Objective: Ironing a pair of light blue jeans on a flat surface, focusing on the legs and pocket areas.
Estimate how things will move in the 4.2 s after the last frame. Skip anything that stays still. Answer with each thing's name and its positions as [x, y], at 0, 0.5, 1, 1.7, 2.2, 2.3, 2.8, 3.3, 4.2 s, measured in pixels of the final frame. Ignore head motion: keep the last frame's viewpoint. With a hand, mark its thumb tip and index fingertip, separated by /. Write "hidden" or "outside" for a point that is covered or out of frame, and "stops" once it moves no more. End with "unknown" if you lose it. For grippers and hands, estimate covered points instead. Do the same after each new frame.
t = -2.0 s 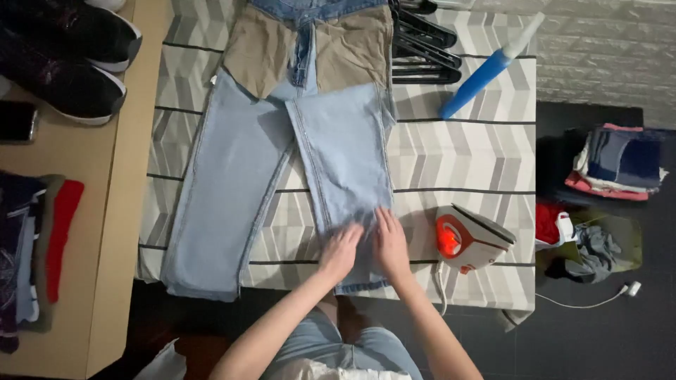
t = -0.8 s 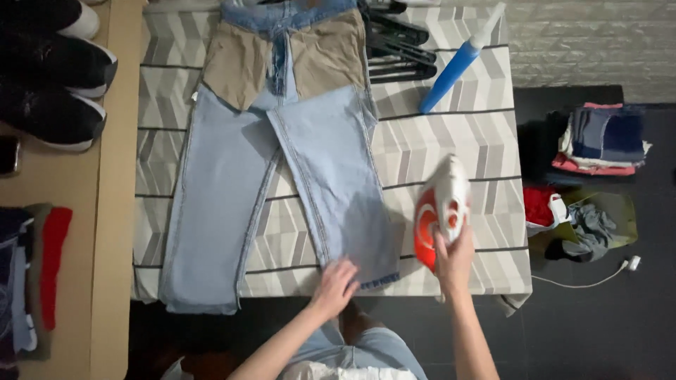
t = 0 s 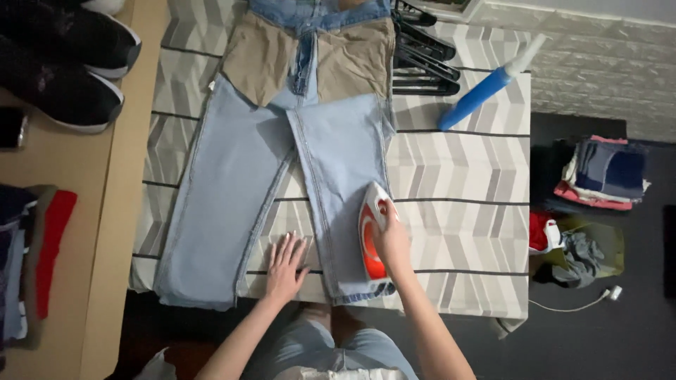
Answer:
orange and white iron: [376, 232] [375, 254] [364, 206] [348, 214] [339, 206] [339, 205] [341, 231] [367, 210] [358, 214]
right hand: [372, 222]/[387, 199] [363, 244]/[376, 217] [361, 196]/[373, 172] [338, 207]/[345, 180] [329, 198]/[331, 171] [329, 198]/[331, 170] [330, 227]/[331, 199] [362, 199]/[375, 174] [349, 202]/[359, 179]

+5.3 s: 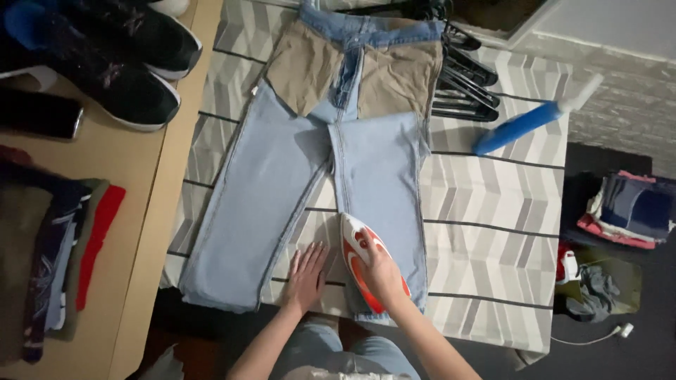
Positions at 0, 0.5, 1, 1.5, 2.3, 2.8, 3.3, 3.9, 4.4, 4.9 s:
orange and white iron: [370, 264] [388, 225] [380, 276] [397, 277] [399, 273] [397, 293] [400, 292] [403, 284] [399, 278] [395, 270]
left hand: [323, 272]/[327, 247] [324, 271]/[327, 247] [323, 272]/[327, 248] [324, 272]/[326, 248] [318, 278]/[320, 257] [309, 289]/[309, 266] stops
right hand: [355, 259]/[362, 229] [384, 213]/[395, 188] [367, 273]/[376, 242] [386, 272]/[396, 242] [386, 284]/[372, 255] [388, 317]/[375, 295] [403, 310]/[373, 292] [394, 304]/[384, 283] [386, 297]/[378, 272] [384, 270]/[382, 237]

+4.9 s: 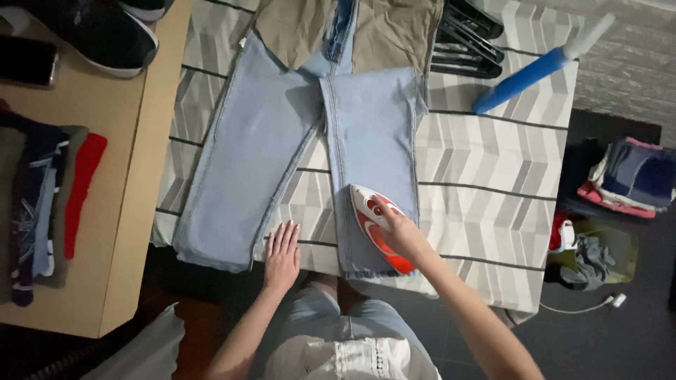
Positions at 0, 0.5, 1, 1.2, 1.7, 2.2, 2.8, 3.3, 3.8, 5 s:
light blue inside-out jeans: [319, 112] [319, 112] [319, 112] [319, 112] [319, 112] [319, 112] [319, 112] [319, 112] [320, 112] [309, 125]
orange and white iron: [383, 229] [389, 234] [379, 183] [375, 226] [378, 196] [433, 233] [514, 195] [489, 222] [483, 230] [483, 230]
left hand: [299, 248]/[299, 226] [296, 250]/[297, 227] [296, 249]/[298, 227] [296, 250]/[296, 227] [297, 249]/[297, 227] [295, 250]/[295, 229] [290, 267]/[293, 253] [249, 263]/[252, 256] [221, 259]/[213, 247] [194, 210]/[184, 208]
right hand: [373, 231]/[372, 198] [385, 228]/[403, 206] [373, 171]/[390, 151] [353, 220]/[366, 197] [360, 182]/[368, 168] [435, 230]/[442, 220] [503, 207]/[540, 204] [473, 237]/[502, 245] [281, 263]/[287, 248] [238, 257]/[233, 257]

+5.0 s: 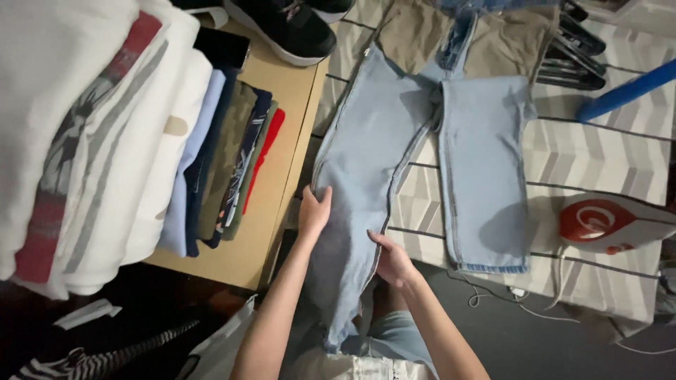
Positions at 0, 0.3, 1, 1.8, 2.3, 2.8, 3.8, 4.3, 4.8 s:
light blue inside-out jeans: [435, 118] [436, 110] [444, 98] [450, 104] [455, 101] stops
left hand: [330, 187]/[312, 189] [363, 171]/[334, 167] [378, 53]/[361, 38] [372, 136]/[342, 148] [347, 225]/[346, 193] [342, 212]/[343, 199] [396, 216]/[401, 191] [380, 257]/[400, 230] [370, 202]/[369, 198]
right hand: [370, 232]/[360, 234] [426, 163]/[387, 183] [459, 62]/[462, 53] [467, 83]/[475, 76] [387, 225]/[399, 196] [394, 243]/[400, 216] [401, 178]/[408, 158] [414, 170]/[412, 144] [361, 177]/[358, 155]

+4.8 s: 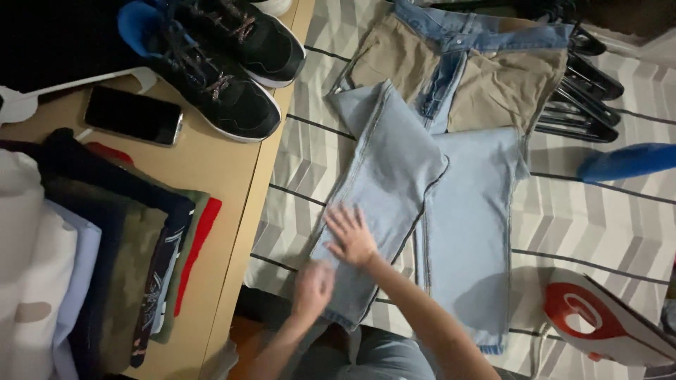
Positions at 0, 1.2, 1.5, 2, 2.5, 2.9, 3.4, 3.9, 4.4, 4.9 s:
orange and white iron: [600, 319] [600, 319] [600, 319] [589, 316] [416, 279] [388, 228] [381, 230] [375, 237] [362, 248] [371, 230]
left hand: [331, 273]/[331, 267] [366, 286]/[371, 261] [367, 290]/[375, 266] [363, 303]/[374, 280] [355, 327]/[365, 303] [356, 331]/[361, 309] [305, 286]/[294, 275] [305, 285]/[294, 280] [304, 284]/[295, 278] [302, 283]/[295, 274]
right hand: [322, 243]/[322, 213] [412, 295]/[407, 282] [532, 328]/[569, 345] [572, 329]/[594, 319] [406, 280]/[429, 266] [372, 225]/[389, 213] [363, 232]/[378, 213] [355, 242]/[372, 222] [343, 238]/[364, 230] [368, 208]/[383, 186]

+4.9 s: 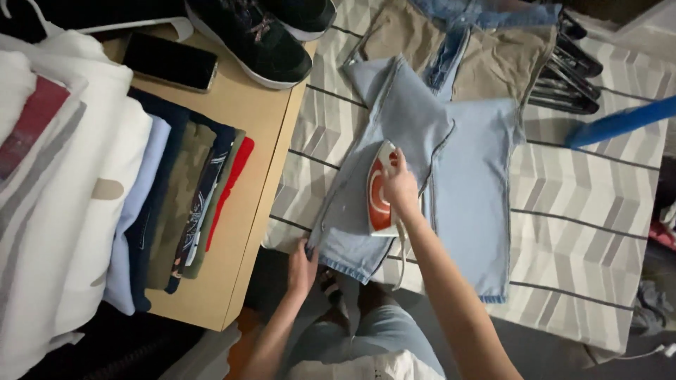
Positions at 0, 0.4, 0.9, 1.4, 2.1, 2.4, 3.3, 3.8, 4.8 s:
orange and white iron: [386, 190] [361, 234] [382, 213] [355, 236] [350, 219] [344, 239] [356, 242] [365, 238] [371, 174]
left hand: [315, 247]/[307, 241] [311, 249]/[305, 245] [310, 251]/[305, 248] [310, 253]/[303, 250] [310, 253]/[303, 251] [309, 254]/[305, 252] [304, 249]/[301, 251] [304, 250]/[303, 252] [327, 230]/[326, 212]
right hand: [383, 168]/[397, 149] [359, 212]/[378, 193] [382, 183]/[410, 176] [349, 211]/[370, 196] [341, 192]/[361, 176] [337, 213]/[355, 196] [354, 217]/[376, 202] [344, 211]/[362, 192] [368, 178]/[365, 144]

